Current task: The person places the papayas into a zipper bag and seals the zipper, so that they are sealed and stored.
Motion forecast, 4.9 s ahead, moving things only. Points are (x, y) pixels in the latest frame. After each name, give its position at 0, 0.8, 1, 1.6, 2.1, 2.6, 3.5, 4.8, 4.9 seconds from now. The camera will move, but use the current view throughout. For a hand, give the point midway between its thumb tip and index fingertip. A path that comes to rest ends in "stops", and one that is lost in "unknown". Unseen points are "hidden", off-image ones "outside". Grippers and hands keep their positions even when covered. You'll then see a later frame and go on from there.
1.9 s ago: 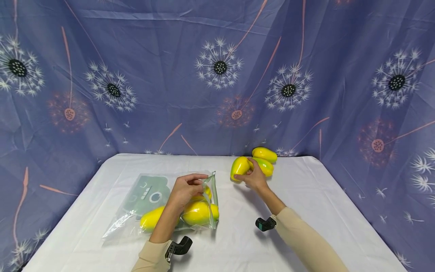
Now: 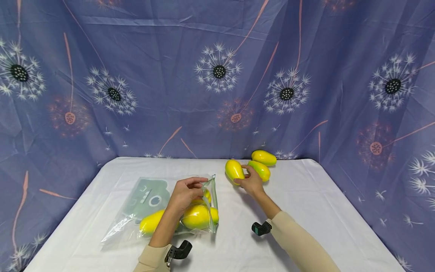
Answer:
yellow papaya: (235, 172) (234, 173) (235, 174) (232, 176) (230, 184) (228, 193) (220, 196) (207, 196) (207, 196)
yellow papaya: (200, 196) (200, 196) (200, 196) (200, 196) (200, 196) (200, 196) hidden (178, 188) (177, 188)
right hand: (239, 174) (240, 176) (242, 176) (242, 178) (240, 184) (238, 191) (227, 194) (214, 195) (214, 196)

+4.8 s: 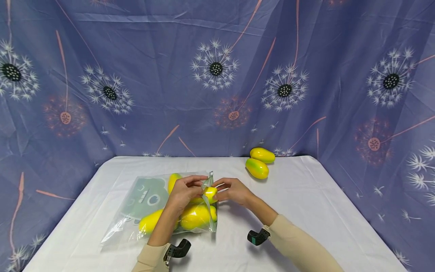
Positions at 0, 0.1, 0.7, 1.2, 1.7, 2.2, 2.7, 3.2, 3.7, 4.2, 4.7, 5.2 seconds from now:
right hand: (212, 194) (212, 194) (209, 195) (208, 196) (212, 194) (230, 185) (250, 168) (263, 162) (265, 166) stops

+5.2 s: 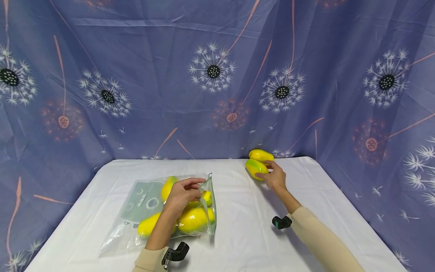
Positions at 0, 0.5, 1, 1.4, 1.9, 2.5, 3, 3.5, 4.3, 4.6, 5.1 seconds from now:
yellow papaya: (200, 199) (200, 199) (200, 199) (200, 199) (200, 199) (200, 199) (200, 199) (200, 199) (194, 198) (191, 198) (186, 199)
yellow papaya with green patch: (257, 170) (256, 170) (254, 170) (251, 170) (243, 177) (235, 190) (230, 197) (228, 199) (225, 200) (223, 200) (218, 200)
right hand: (262, 168) (261, 169) (259, 170) (257, 169) (250, 174) (242, 187) (238, 193) (235, 195) (231, 196) (228, 197) (222, 197)

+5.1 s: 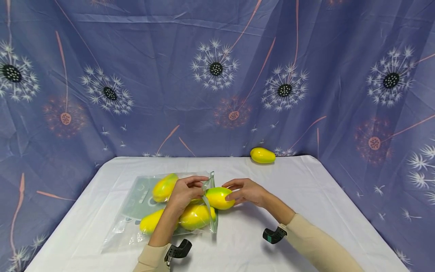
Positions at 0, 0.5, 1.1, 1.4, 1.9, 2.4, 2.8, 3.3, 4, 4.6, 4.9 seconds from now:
yellow papaya: (188, 196) (180, 197) (176, 198) (175, 198) (170, 199) (168, 199) (163, 201) stops
yellow papaya with green patch: (220, 198) (213, 198) (210, 197) (208, 197) (205, 197) (203, 196) (200, 196) stops
right hand: (224, 195) (219, 194) (217, 194) (216, 194) (214, 195) (214, 195) (212, 196) (217, 191) (253, 157) (262, 146) (265, 145)

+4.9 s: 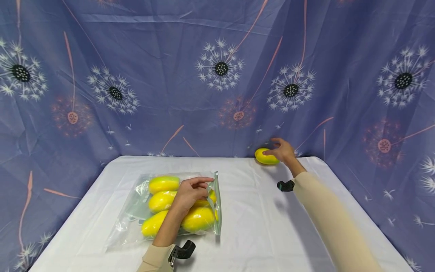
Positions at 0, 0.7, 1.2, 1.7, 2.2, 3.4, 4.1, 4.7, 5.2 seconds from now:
right hand: (270, 146) (268, 151) (268, 152) (266, 154) (265, 158) (267, 160) (269, 161) (271, 162) (272, 163)

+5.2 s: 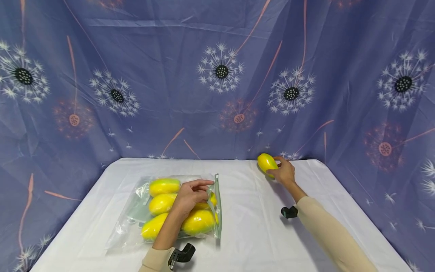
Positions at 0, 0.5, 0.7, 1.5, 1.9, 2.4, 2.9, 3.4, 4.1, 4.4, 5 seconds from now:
yellow papaya: (268, 165) (268, 168) (267, 168) (255, 171) (249, 174) (243, 186) (239, 206) (237, 214) (231, 215) (225, 215) (219, 215)
yellow papaya: (199, 221) (199, 221) (199, 221) (199, 221) (199, 221) (199, 221) (199, 221) (199, 221) (194, 222) (190, 223) (184, 224)
yellow papaya: (157, 226) (157, 226) (157, 226) (157, 226) (157, 226) (157, 226) (157, 226) (157, 226) (153, 227) (149, 227) (145, 227)
right hand: (273, 165) (273, 166) (272, 167) (259, 170) (254, 174) (248, 186) (244, 203) (240, 211) (233, 212) (227, 212) (225, 214)

